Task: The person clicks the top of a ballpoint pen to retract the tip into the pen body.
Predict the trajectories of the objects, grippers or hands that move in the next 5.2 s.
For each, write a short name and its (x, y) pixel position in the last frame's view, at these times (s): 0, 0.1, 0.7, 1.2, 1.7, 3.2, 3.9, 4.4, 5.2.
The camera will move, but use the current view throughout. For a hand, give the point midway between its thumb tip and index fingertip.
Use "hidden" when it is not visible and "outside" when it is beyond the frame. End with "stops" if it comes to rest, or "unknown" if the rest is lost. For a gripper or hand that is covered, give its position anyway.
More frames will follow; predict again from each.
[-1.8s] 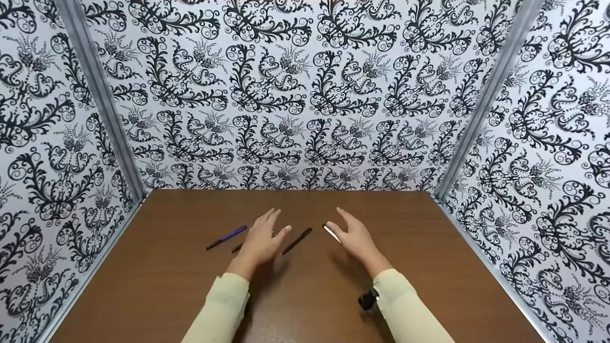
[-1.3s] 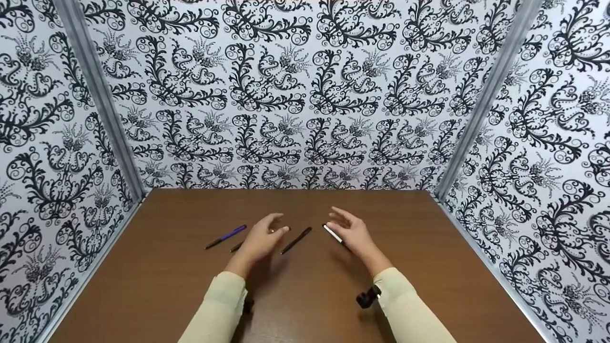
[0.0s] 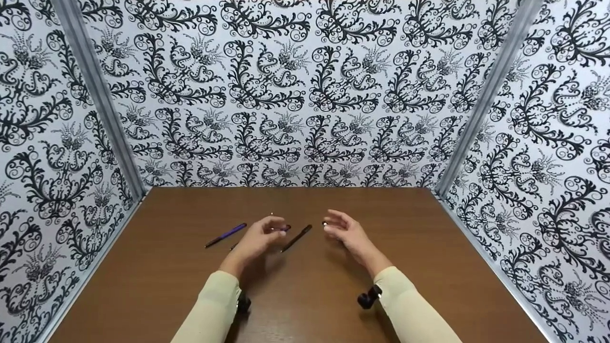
left hand: (287, 230) (286, 231) (273, 234) (262, 237) (248, 238) (222, 236) (216, 236) (218, 238) (223, 241)
right hand: (329, 222) (329, 222) (322, 218) (312, 216) (302, 215) (280, 215) (276, 214) (274, 217) (265, 220)

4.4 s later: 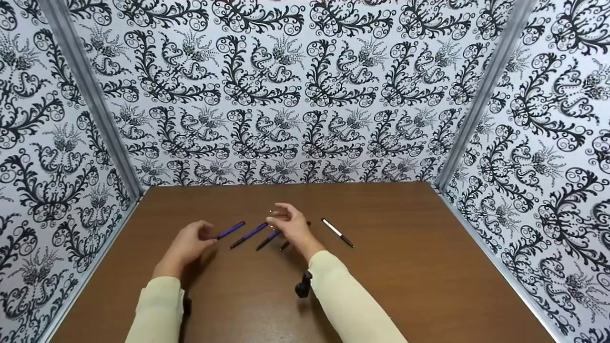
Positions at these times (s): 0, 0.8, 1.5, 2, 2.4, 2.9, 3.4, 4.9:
blue ballpoint pen: (226, 233) (226, 233) (226, 233) (226, 232) (226, 232) (226, 226) (235, 220) (264, 213)
left hand: (216, 237) (221, 240) (222, 240) (221, 241) (220, 240) (224, 234) (232, 229) (261, 224)
right hand: (272, 215) (263, 218) (260, 218) (260, 218) (261, 218) (263, 217) (267, 212) (279, 201)

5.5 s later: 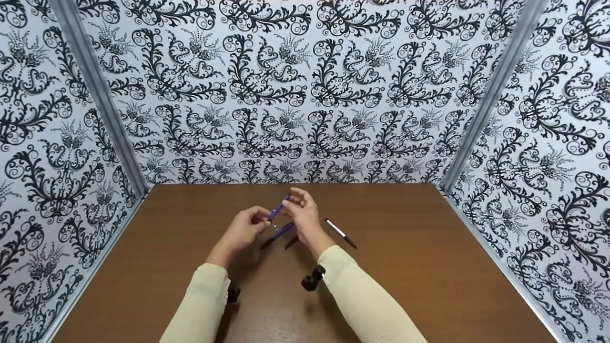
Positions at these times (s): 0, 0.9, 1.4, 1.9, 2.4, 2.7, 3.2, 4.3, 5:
blue ballpoint pen: (275, 212) (284, 212) (286, 212) stops
left hand: (273, 223) (281, 223) stops

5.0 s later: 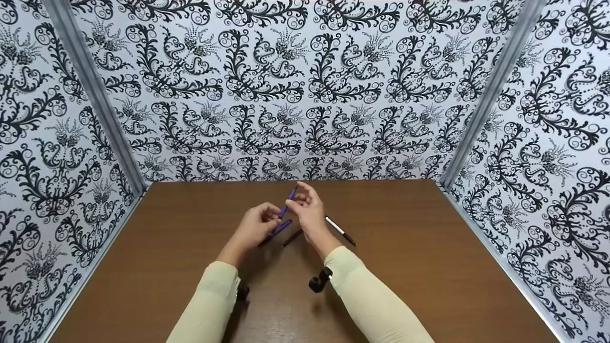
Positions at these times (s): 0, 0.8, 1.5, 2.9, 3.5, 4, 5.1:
blue ballpoint pen: (286, 206) (278, 206) (259, 209) (227, 220) (225, 223) stops
left hand: (283, 220) (274, 221) (255, 222) (223, 230) (221, 232) stops
right hand: (293, 195) (297, 199) (305, 204) (315, 209) stops

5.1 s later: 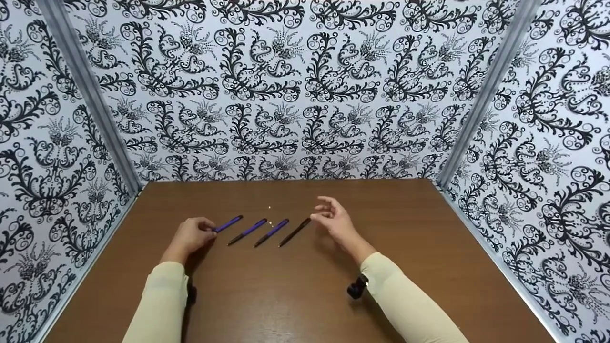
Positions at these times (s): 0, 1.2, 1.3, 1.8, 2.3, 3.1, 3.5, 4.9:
blue ballpoint pen: (248, 232) (248, 232) (248, 232) (248, 232) (248, 232) (248, 231) (249, 231) (265, 213)
left hand: (217, 234) (238, 228) (240, 227) (244, 228) (249, 231) (246, 237) (245, 236) (262, 221)
right hand: (316, 210) (301, 208) (298, 209) (290, 208) (280, 208) (271, 211) (271, 213) (282, 203)

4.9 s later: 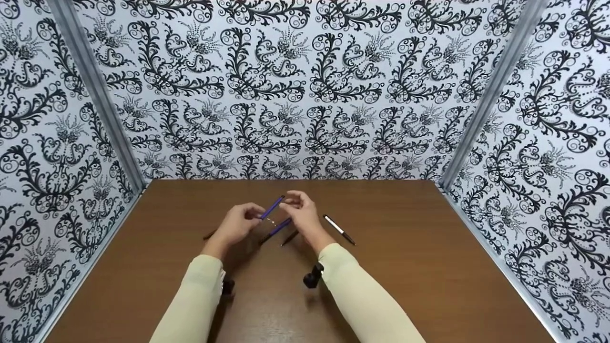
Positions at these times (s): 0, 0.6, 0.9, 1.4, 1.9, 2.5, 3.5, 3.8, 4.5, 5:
blue ballpoint pen: (268, 212) (276, 210) (282, 208) (286, 206) stops
left hand: (265, 220) (273, 219) (278, 217) (282, 216) stops
right hand: (285, 202) (292, 197) stops

